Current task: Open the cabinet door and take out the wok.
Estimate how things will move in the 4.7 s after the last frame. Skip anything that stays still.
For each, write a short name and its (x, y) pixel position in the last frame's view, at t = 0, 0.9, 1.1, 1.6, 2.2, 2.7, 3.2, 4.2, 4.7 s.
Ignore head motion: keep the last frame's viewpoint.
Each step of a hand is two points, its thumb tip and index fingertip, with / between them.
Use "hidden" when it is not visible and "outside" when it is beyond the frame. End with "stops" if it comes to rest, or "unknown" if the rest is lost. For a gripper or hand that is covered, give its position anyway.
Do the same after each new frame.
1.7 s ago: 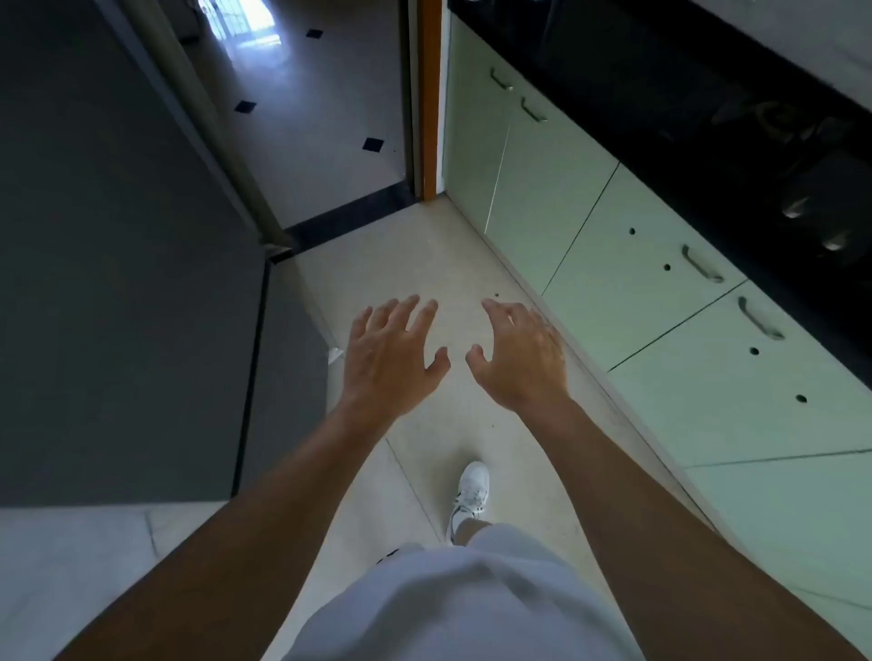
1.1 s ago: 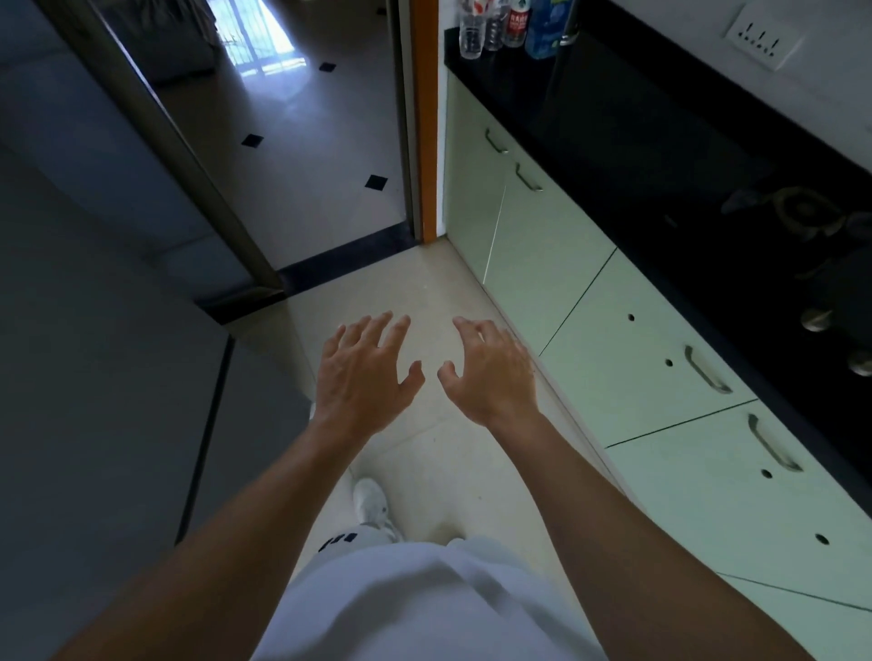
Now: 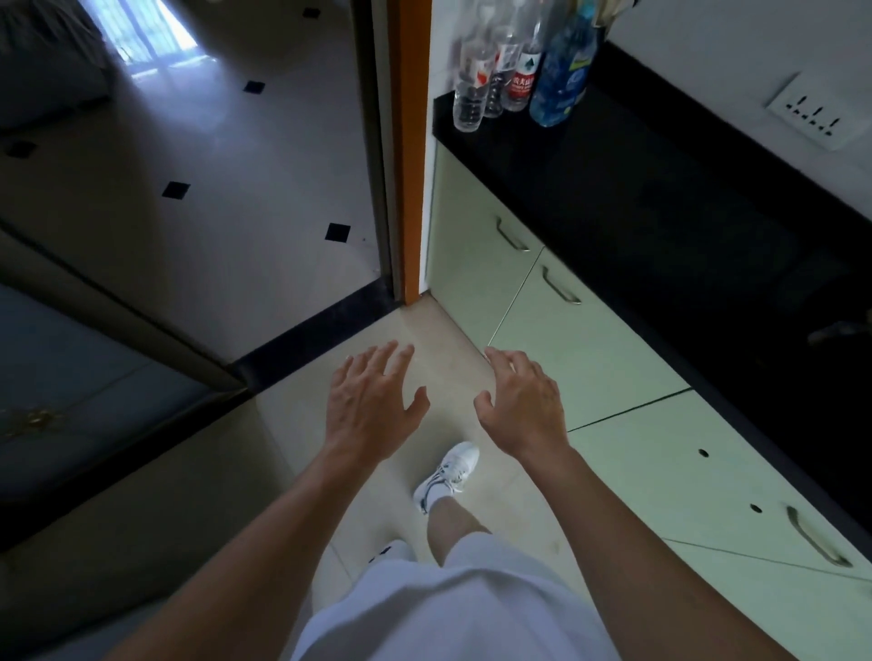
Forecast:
pale green cabinet door: (477, 252) (477, 252) (477, 252) (477, 252) (491, 259) (466, 241) (428, 234) (426, 217) (401, 226)
pale green cabinet door: (579, 348) (579, 348) (579, 348) (579, 348) (574, 339) (572, 353) (559, 377) (565, 382) (574, 406)
left hand: (423, 390)/(404, 347) (507, 224)/(502, 208) (496, 209)/(497, 199) (500, 247)/(514, 235) (513, 259)/(513, 248) (472, 270)/(484, 254) (407, 272)/(409, 259) (415, 297)/(442, 271) (365, 279)/(380, 254)
right hand: (486, 396)/(492, 354) (560, 272)/(576, 252) (563, 275)/(582, 259) (530, 298)/(552, 282) (526, 293)/(542, 288) (512, 327)/(522, 315) (488, 379)/(509, 382) (475, 401)/(518, 384) (492, 443)/(539, 436)

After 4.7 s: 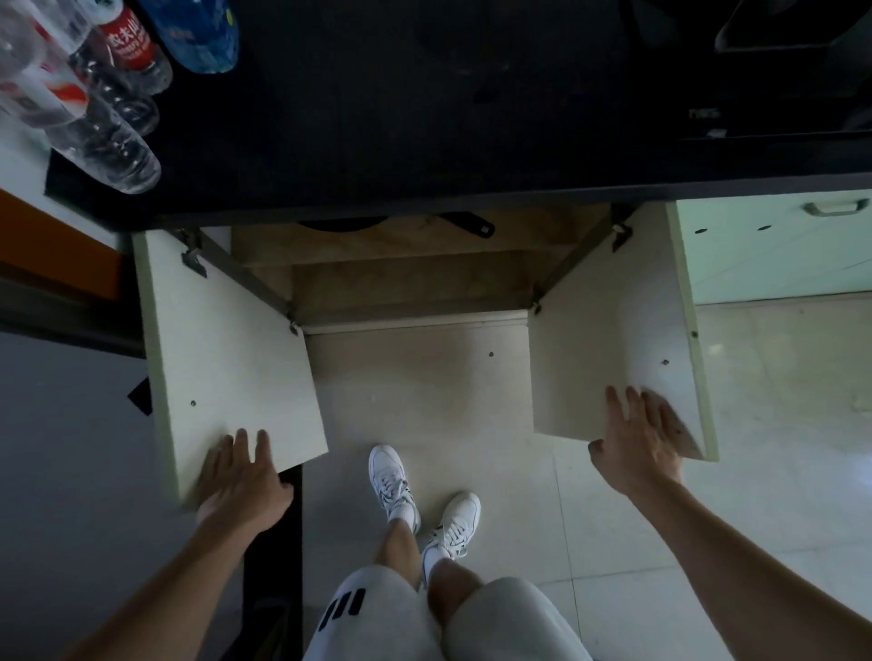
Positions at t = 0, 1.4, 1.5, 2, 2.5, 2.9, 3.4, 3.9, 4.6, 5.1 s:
pale green cabinet door: (232, 368) (318, 302) stops
pale green cabinet door: (620, 334) (537, 287) stops
black wok with long handle: (343, 223) (343, 223) (343, 223) (357, 211) (379, 226) (382, 226) (397, 240) (430, 283) (501, 411) (657, 496)
left hand: (287, 476)/(257, 426) (449, 257)/(458, 210) (449, 258)/(459, 211) (434, 262)/(427, 228) (436, 271)/(438, 273) (428, 283)/(435, 287) (438, 304)/(443, 305) (463, 384)/(464, 386) (514, 583)/(510, 575) outside
right hand: (595, 446)/(616, 389) (470, 245)/(481, 213) (468, 243)/(479, 215) (439, 256)/(442, 260) (441, 312)/(448, 310) (412, 299)/(411, 302) (420, 324)/(422, 343) (438, 407)/(439, 425) (463, 610)/(463, 651) outside

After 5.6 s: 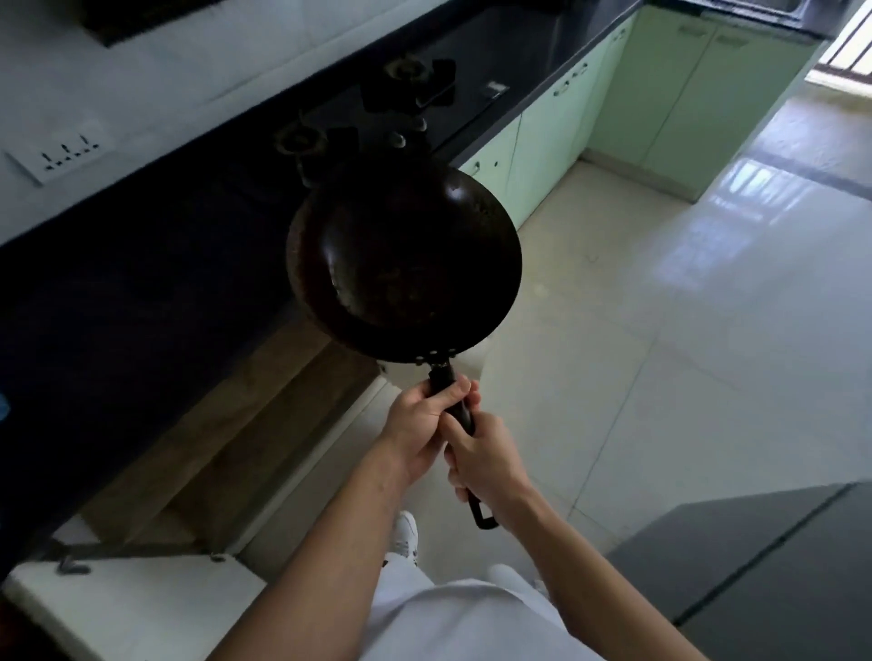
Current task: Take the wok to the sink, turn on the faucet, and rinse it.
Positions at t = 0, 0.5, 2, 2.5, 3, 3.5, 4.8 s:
black wok with long handle: (405, 259) (499, 198) (716, 55) (720, 8) outside outside outside
left hand: (468, 387)/(473, 384) (515, 327)/(521, 326) (719, 134)/(720, 139) (721, 72)/(720, 81) (765, 34)/(763, 42) (768, 8)/(764, 20) outside
right hand: (441, 420)/(444, 444) (485, 347)/(478, 367) (700, 144)/(697, 161) (702, 81)/(699, 95) (749, 44)/(748, 53) (758, 9)/(755, 24) outside

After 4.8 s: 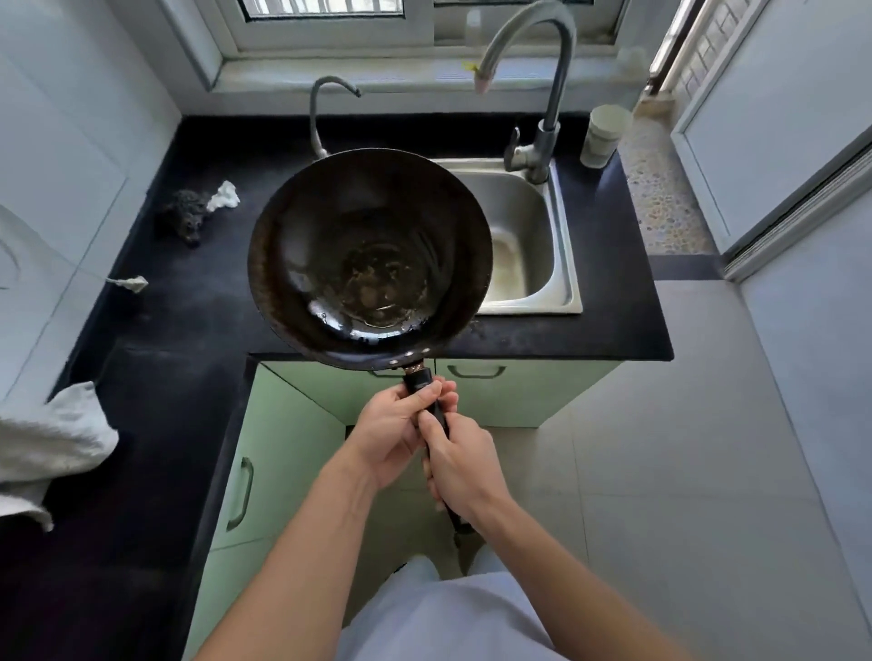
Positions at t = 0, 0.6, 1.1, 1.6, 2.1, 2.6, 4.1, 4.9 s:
black wok with long handle: (371, 258) (419, 222) (417, 211) (418, 210) (415, 214) stops
left hand: (438, 390)/(450, 386) (466, 322)/(473, 324) (451, 302)/(458, 314) (437, 300)/(452, 317) stops
right hand: (427, 415)/(425, 452) (454, 338)/(449, 362) (435, 320)/(429, 340) (431, 316)/(419, 333) (424, 318)/(416, 335) (476, 222)/(488, 217) (491, 175)/(508, 135) (439, 319)/(454, 318)

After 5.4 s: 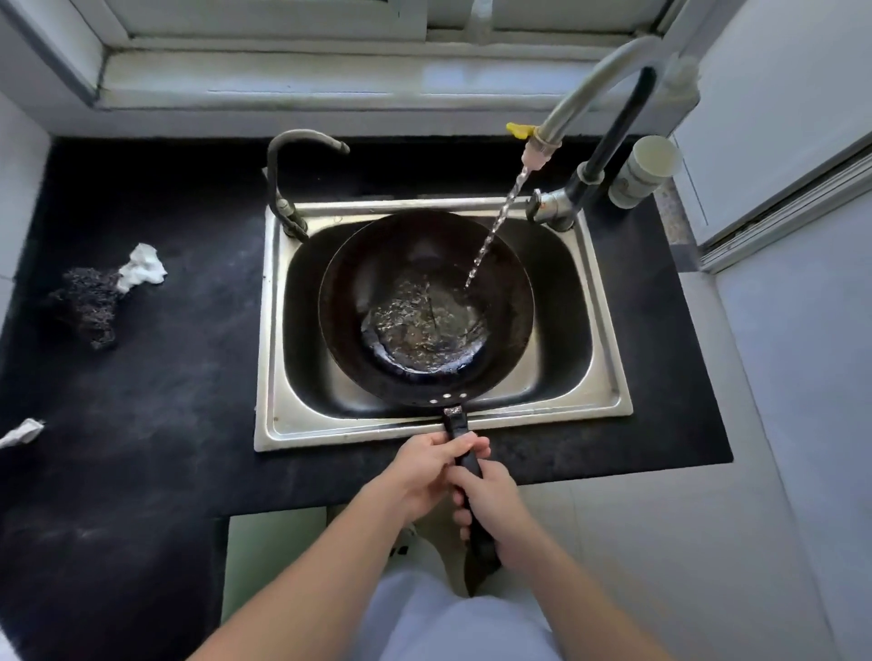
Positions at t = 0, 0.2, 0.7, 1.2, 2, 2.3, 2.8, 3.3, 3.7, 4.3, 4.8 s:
black wok with long handle: (425, 308) (427, 307) (433, 290) (433, 313) (400, 307) (431, 316) (421, 290) (452, 307) (432, 296) (417, 300) (437, 320)
left hand: (475, 439)/(484, 450) (476, 443)/(485, 447) (487, 430)/(499, 433) (493, 444)/(503, 454) (473, 435)/(483, 441) (493, 451)/(500, 456) (499, 410)/(505, 415) (519, 434)/(522, 436) (503, 424)/(507, 431) (488, 435)/(491, 443) (501, 455)/(504, 464)
right hand: (448, 475)/(450, 487) (446, 460)/(448, 485) (463, 454)/(465, 487) (471, 472)/(473, 503) (452, 468)/(457, 500) (470, 478)/(475, 510) (482, 439)/(486, 464) (497, 461)/(501, 486) (477, 457)/(488, 482) (461, 468)/(470, 492) (476, 486)/(481, 512)

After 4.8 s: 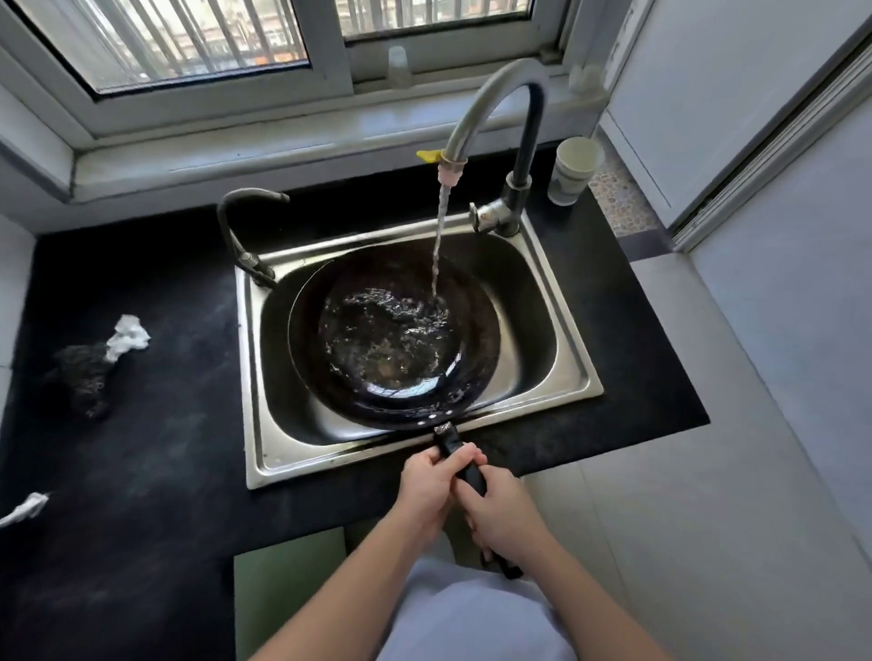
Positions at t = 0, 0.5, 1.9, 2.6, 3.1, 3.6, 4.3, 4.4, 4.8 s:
black wok with long handle: (394, 335) (423, 328) (417, 329) (394, 345) (399, 344) (378, 338) (366, 318) (366, 318) (354, 302)
left hand: (475, 452)/(479, 460) (503, 439)/(508, 437) (498, 439)/(507, 439) (479, 448)/(486, 453) (479, 442)/(486, 446) (460, 452)/(468, 460) (455, 449)/(455, 451) (456, 444)/(456, 446) (459, 416)/(458, 419)
right hand: (454, 485)/(463, 508) (482, 469)/(490, 481) (478, 469)/(484, 475) (460, 479)/(466, 494) (462, 473)/(469, 492) (444, 487)/(450, 507) (435, 482)/(442, 501) (437, 475)/(444, 494) (443, 445)/(455, 463)

